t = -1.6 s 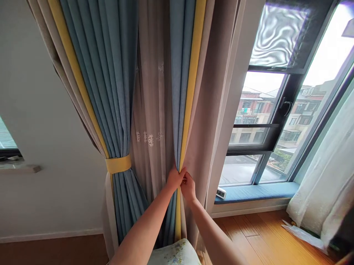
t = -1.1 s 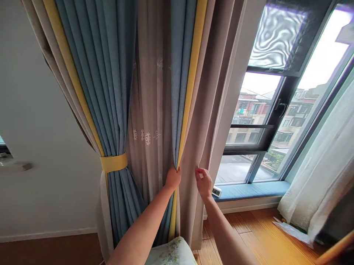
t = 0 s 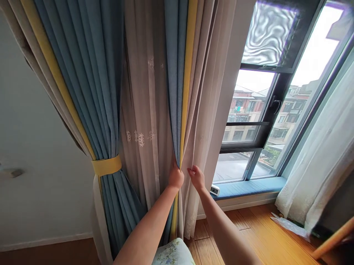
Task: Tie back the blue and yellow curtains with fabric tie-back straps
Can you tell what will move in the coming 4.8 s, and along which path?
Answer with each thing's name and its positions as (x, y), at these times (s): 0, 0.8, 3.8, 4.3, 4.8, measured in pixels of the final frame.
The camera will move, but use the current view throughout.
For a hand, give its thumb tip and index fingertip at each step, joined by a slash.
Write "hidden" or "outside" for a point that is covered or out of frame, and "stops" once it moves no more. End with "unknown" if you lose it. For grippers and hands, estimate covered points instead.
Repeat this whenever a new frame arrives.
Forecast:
blue, yellow and beige curtain: (185, 121) (198, 121) hidden hidden (171, 113)
yellow fabric tie-back strap: (107, 166) (107, 166) (107, 166) (103, 164) (120, 167)
left hand: (179, 169)/(178, 158) (192, 181)/(190, 166) unknown
right hand: (189, 168)/(191, 167) (186, 164)/(184, 165) (132, 167)/(127, 167) (104, 167)/(106, 169) (129, 165)/(129, 166)

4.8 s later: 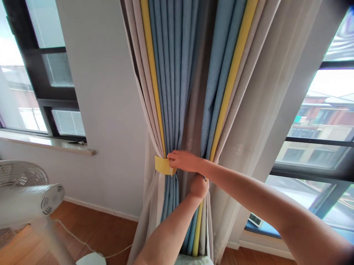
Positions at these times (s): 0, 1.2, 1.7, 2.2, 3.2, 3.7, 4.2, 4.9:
blue, yellow and beige curtain: (219, 121) (239, 129) (239, 129) (239, 129) (236, 129) (239, 130) (239, 134) (252, 133)
yellow fabric tie-back strap: (164, 166) (170, 163) (163, 164) (193, 171) (214, 189) (218, 209) (323, 249) (269, 189)
left hand: (208, 177)/(206, 176) (170, 157)/(172, 156) (158, 157)/(158, 161) (173, 172)/(177, 169) (213, 168)/(208, 160) (230, 178)/(226, 173) (224, 180)/(223, 172) (236, 187)/(236, 187)
right hand: (174, 165)/(173, 166) (175, 160)/(173, 154) (185, 162)/(184, 156) (206, 175)/(206, 177) (249, 176)/(245, 174) (241, 182)/(240, 184) outside (267, 177)/(263, 176)

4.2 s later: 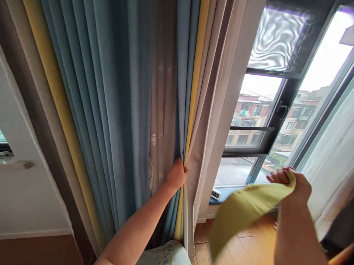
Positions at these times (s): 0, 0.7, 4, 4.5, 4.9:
blue, yellow and beige curtain: (192, 125) (200, 124) (192, 130) (194, 133) (194, 134)
yellow fabric tie-back strap: (246, 204) (216, 169) (224, 168) (172, 189) (190, 192)
left hand: (184, 168)/(184, 162) (192, 173)/(192, 172) (157, 161)/(156, 157) (164, 181)/(177, 182) (189, 181)/(190, 189)
right hand: (275, 167)/(272, 173) (214, 159)/(213, 159) (225, 164)/(227, 163) (216, 186)/(207, 181) (208, 182)/(203, 183)

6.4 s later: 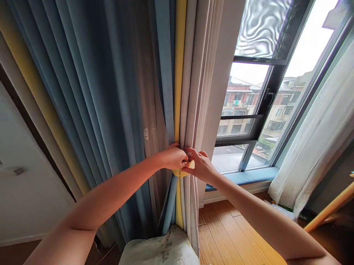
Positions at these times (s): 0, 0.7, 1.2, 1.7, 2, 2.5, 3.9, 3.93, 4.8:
blue, yellow and beige curtain: (180, 125) (177, 122) (177, 121) (177, 121) (176, 115) stops
blue, yellow and beige curtain: (91, 125) (91, 125) (91, 125) (91, 125) (91, 125) (91, 125) (67, 118) (67, 118) (81, 123)
yellow fabric tie-back strap: (182, 172) (184, 166) (183, 165) (182, 160) (177, 152) stops
left hand: (190, 164)/(181, 168) (185, 162)/(181, 162) (185, 162)/(181, 162) (182, 158)/(184, 154) (172, 157)/(174, 156) (168, 173)/(169, 171) (135, 161)/(140, 157) (135, 162)/(141, 158) (123, 176)/(124, 166)
right hand: (185, 167)/(184, 151) (191, 176)/(189, 174) (181, 171)/(182, 166) (181, 167)/(181, 165) (182, 174)/(182, 172) (174, 165)/(172, 167) (139, 169)/(140, 163) (140, 168)/(140, 163) (142, 167)/(142, 170)

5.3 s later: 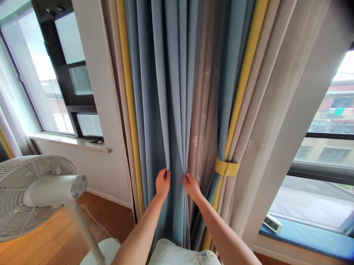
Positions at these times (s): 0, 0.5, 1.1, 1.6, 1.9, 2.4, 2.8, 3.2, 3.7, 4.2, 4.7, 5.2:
blue, yellow and beige curtain: (160, 125) (163, 128) (160, 128) (162, 130) (159, 129) (160, 130) (158, 128) (152, 125) (150, 124) (152, 124) (150, 126) (155, 127)
left hand: (169, 172)/(169, 169) (157, 166)/(148, 159) (174, 177)/(178, 174) unknown
right hand: (183, 177)/(181, 177) (183, 180)/(183, 175) (174, 188)/(176, 174) (182, 182)/(182, 177) unknown

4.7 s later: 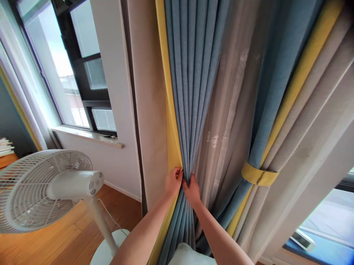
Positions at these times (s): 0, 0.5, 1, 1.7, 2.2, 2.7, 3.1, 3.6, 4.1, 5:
blue, yellow and beige curtain: (275, 125) (275, 125) (275, 125) (275, 125) (275, 125) (275, 125) (275, 125) (275, 125) (275, 125) (258, 126)
blue, yellow and beige curtain: (176, 125) (179, 126) (178, 123) (176, 125) (182, 126) (182, 127) (183, 131) (181, 126) (188, 124) (215, 123)
yellow fabric tie-back strap: (259, 176) (259, 176) (259, 176) (259, 176) (259, 176) (259, 176) (259, 176) (259, 176) (257, 175) (246, 174)
left hand: (181, 171)/(182, 170) (155, 164)/(145, 158) (154, 168)/(155, 167) (171, 169)/(174, 168) (148, 162)/(136, 158) (160, 169)/(162, 172) (190, 179)/(180, 170) (183, 174)/(182, 175) (191, 179)/(183, 166) (231, 184)/(226, 180)
right hand: (184, 179)/(186, 175) (187, 176)/(188, 175) (185, 176)/(188, 173) (184, 178)/(184, 176) (188, 180)/(188, 177) (187, 179)/(186, 176) (180, 188)/(178, 179) (253, 186)/(260, 186) (261, 178)/(264, 179) (237, 184)/(236, 184)

